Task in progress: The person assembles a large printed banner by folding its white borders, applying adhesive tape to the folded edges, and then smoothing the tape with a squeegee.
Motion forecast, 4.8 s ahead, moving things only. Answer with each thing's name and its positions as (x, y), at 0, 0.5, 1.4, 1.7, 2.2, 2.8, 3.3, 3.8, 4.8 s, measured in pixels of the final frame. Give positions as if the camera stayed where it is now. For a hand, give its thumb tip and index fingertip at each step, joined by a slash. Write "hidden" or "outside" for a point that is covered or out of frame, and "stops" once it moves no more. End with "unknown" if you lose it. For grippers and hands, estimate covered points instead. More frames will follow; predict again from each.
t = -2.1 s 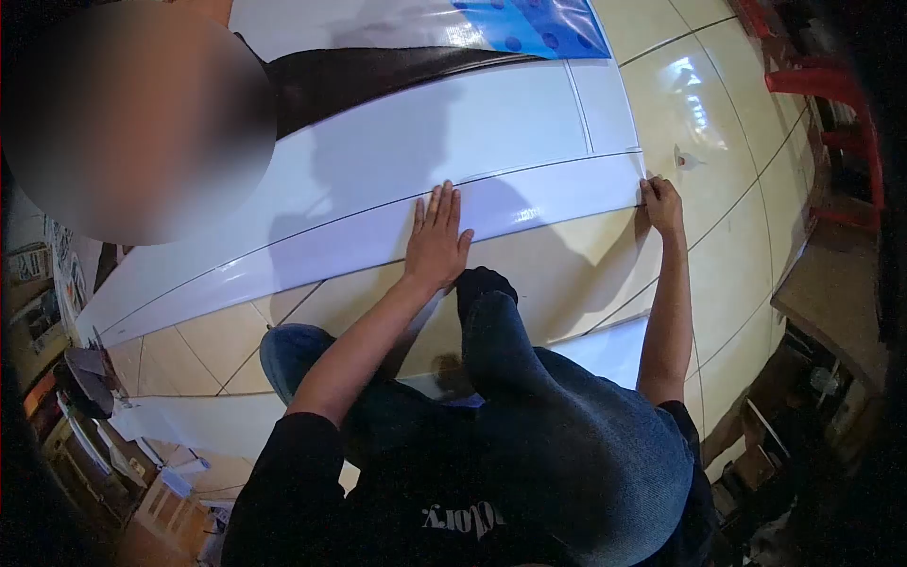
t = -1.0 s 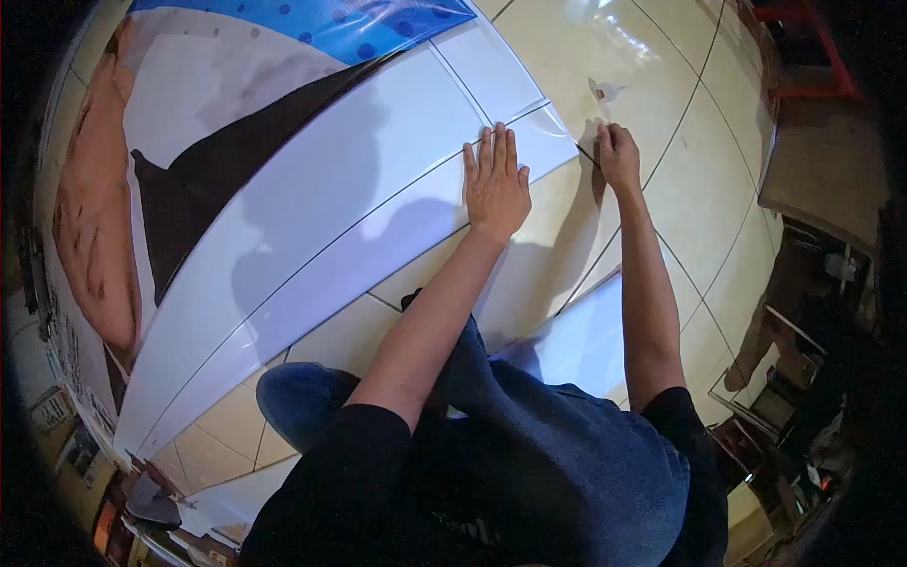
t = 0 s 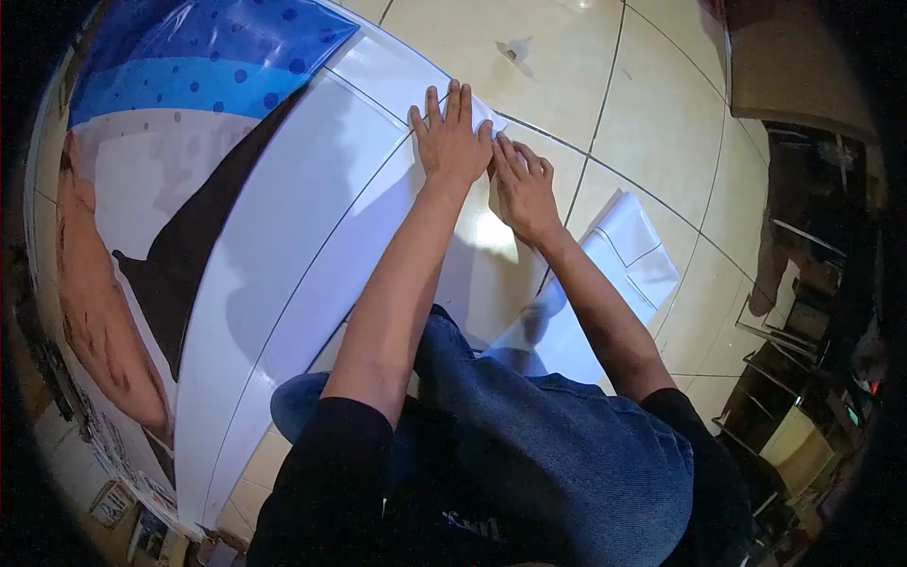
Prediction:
large printed banner with white borders: (234, 206) (228, 214) (182, 340) (184, 324) (188, 302) (198, 299) (196, 294) (204, 294) (204, 332)
small translucent glue bottle: (516, 51) (516, 51) (516, 51) (516, 51) (516, 51) (517, 51) (501, 55) (423, 58) (317, 141)
left hand: (486, 123)/(462, 86) (494, 107)/(453, 71) (357, 280)/(325, 257) (359, 289)/(330, 261) (355, 277)/(329, 248) (339, 252)/(311, 233) (350, 217)/(348, 207) (373, 156)/(376, 154) (265, 350)/(260, 345)
right hand: (499, 180)/(496, 146) (486, 168)/(497, 132) (462, 134)/(479, 85) (464, 140)/(472, 79) (493, 95)/(528, 70) (509, 47)/(522, 41) (497, 60)/(501, 49) (435, 58)/(440, 43) (332, 137)/(333, 116)

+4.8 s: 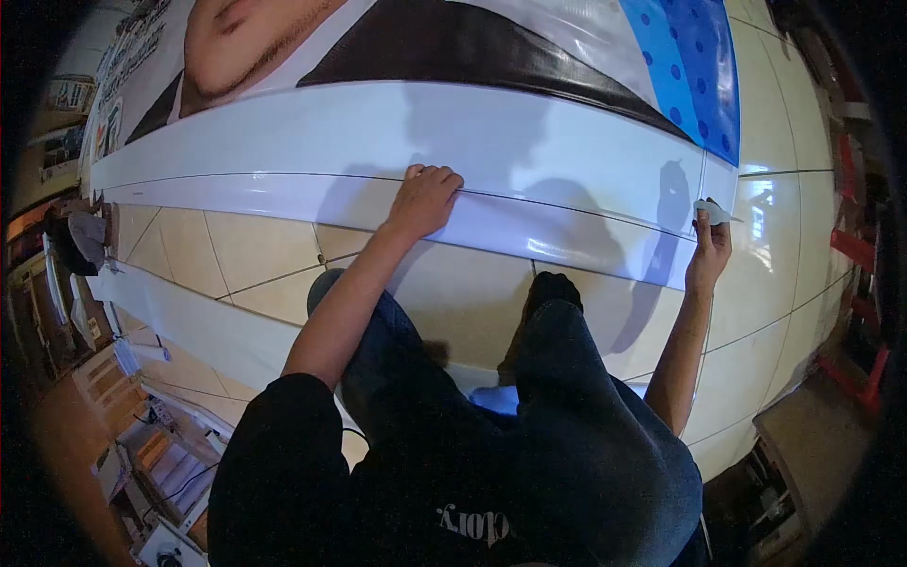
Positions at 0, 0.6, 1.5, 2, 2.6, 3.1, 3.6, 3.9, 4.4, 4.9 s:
large printed banner with white borders: (411, 106) (409, 109) (498, 104) (479, 100) (472, 105) (464, 107) (463, 110) (465, 105) (423, 109) (450, 107)
small translucent glue bottle: (711, 213) (674, 197) (739, 317) hidden hidden hidden (742, 320) stops
left hand: (459, 196)/(458, 186) (522, 212)/(517, 205) (557, 210)/(554, 201) (482, 198)/(478, 188) (466, 196)/(461, 188) (462, 197)/(458, 191) (456, 202)/(457, 196) (464, 208)/(469, 196) (491, 226)/(491, 198) (517, 240)/(507, 200)
right hand: (703, 212)/(706, 200) (665, 200)/(669, 187) (733, 312)/(734, 315) (719, 259)/(728, 252) (715, 256)/(716, 254) (719, 258)/(722, 253) (718, 271)/(720, 264) (717, 276)/(720, 266) stops

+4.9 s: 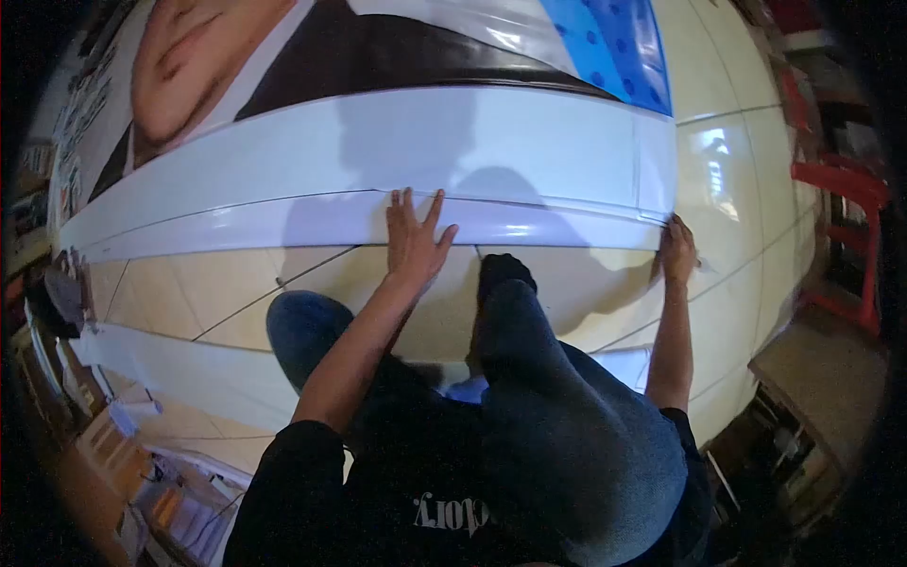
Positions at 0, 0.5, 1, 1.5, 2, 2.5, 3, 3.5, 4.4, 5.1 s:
large printed banner with white borders: (368, 113) (386, 110) (381, 113) (380, 111) (403, 109) (369, 120) (328, 126) hidden hidden (341, 126)
small translucent glue bottle: (704, 265) (704, 265) (704, 265) (704, 265) (704, 265) (702, 265) (523, 160) (395, 182) (385, 195) (444, 197)
left hand: (454, 227)/(439, 191) (486, 239)/(459, 195) (488, 241)/(459, 196) (507, 238)/(482, 192) (534, 243)/(517, 197) stops
right hand: (667, 230)/(670, 221) (668, 244)/(671, 219) (643, 225)/(649, 192) (581, 228)/(592, 196) (609, 238)/(623, 214) (696, 254)/(705, 255) (524, 170)/(534, 150) (414, 190)/(416, 174) (404, 204)/(413, 193) (457, 204)/(469, 195)

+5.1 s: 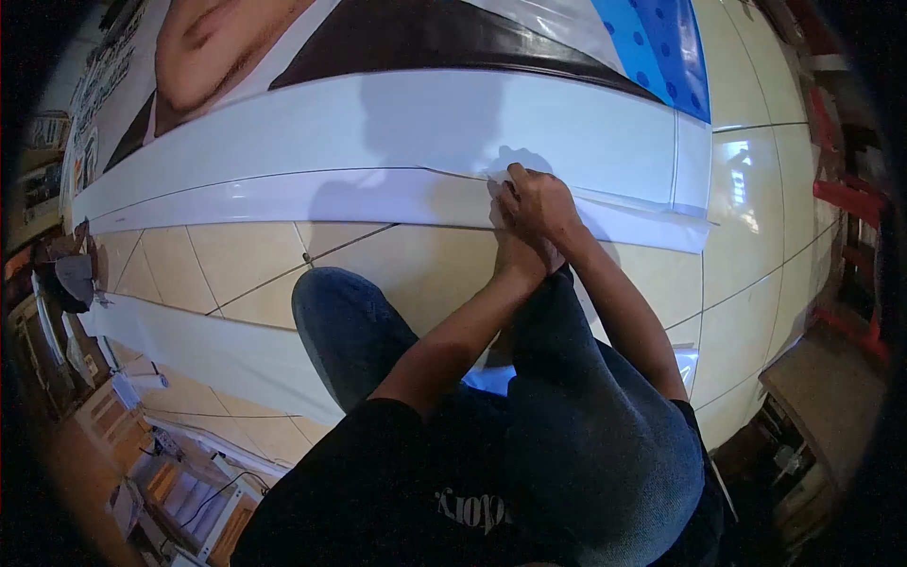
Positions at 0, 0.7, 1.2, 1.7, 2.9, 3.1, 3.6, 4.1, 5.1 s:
large printed banner with white borders: (390, 99) (412, 93) hidden hidden hidden (446, 89) (447, 85) (426, 91) (419, 94)
small translucent glue bottle: (505, 177) (574, 189) (625, 202) (656, 212) (702, 225) (696, 222) (713, 229) (711, 219) (614, 200)
right hand: (507, 188)/(519, 180) (568, 193)/(578, 188) (618, 201)/(626, 196) (648, 212)/(656, 209) (695, 221)/(698, 219) (692, 220)/(697, 218) (710, 227)/(713, 230) (705, 215)/(710, 211) (607, 201)/(614, 194)

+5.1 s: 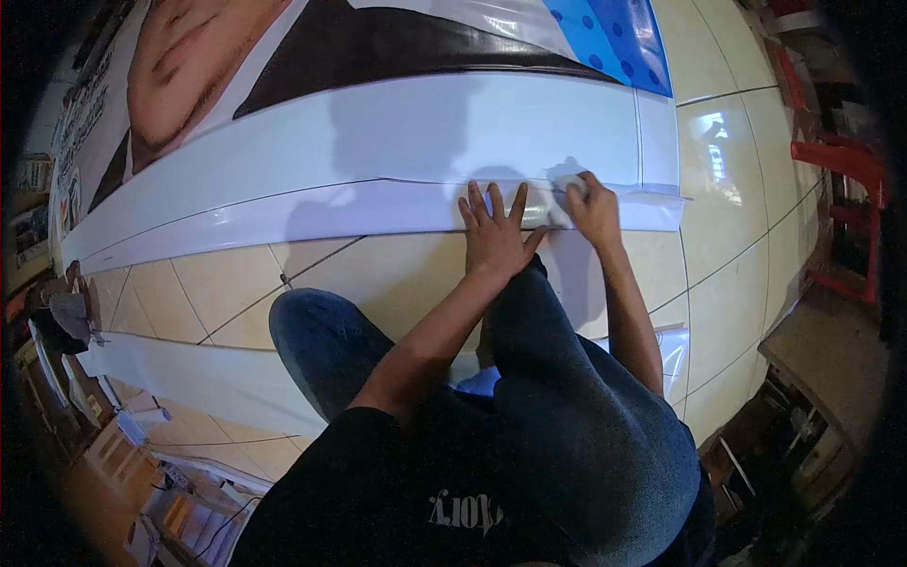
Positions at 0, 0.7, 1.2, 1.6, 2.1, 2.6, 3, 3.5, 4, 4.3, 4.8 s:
large printed banner with white borders: (368, 106) (378, 102) (382, 99) (383, 98) (385, 96) (387, 94) (388, 91) (403, 81) (362, 98) stops
small translucent glue bottle: (574, 186) (543, 188) (672, 225) (629, 213) (582, 192) (663, 204) (714, 248) (717, 256) stops
right hand: (568, 188)/(576, 180) (540, 187)/(547, 180) (671, 228)/(676, 216) (630, 216)/(632, 203) (577, 189)/(581, 173) (665, 211)/(655, 205) (705, 242)/(712, 242) (687, 269)/(701, 271) (679, 198)/(677, 190) (683, 197)/(679, 190) (684, 191)/(680, 197)

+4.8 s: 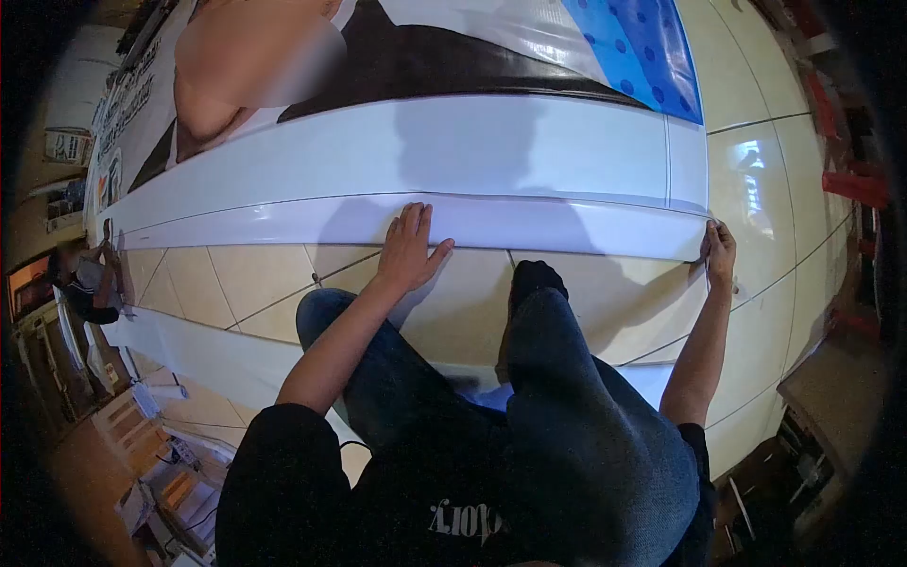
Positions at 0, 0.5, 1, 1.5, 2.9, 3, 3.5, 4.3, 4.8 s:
large printed banner with white borders: (404, 113) (400, 113) (405, 116) (411, 114) (426, 114) (428, 112) (438, 110) (467, 115) (486, 112)
left hand: (448, 242)/(424, 207) (426, 232)/(415, 197) (434, 235)/(430, 194) (473, 237)/(453, 196) (533, 240)/(517, 193) (539, 239)/(520, 192) (575, 241)/(551, 191) (629, 247)/(613, 203) (650, 254)/(639, 209)

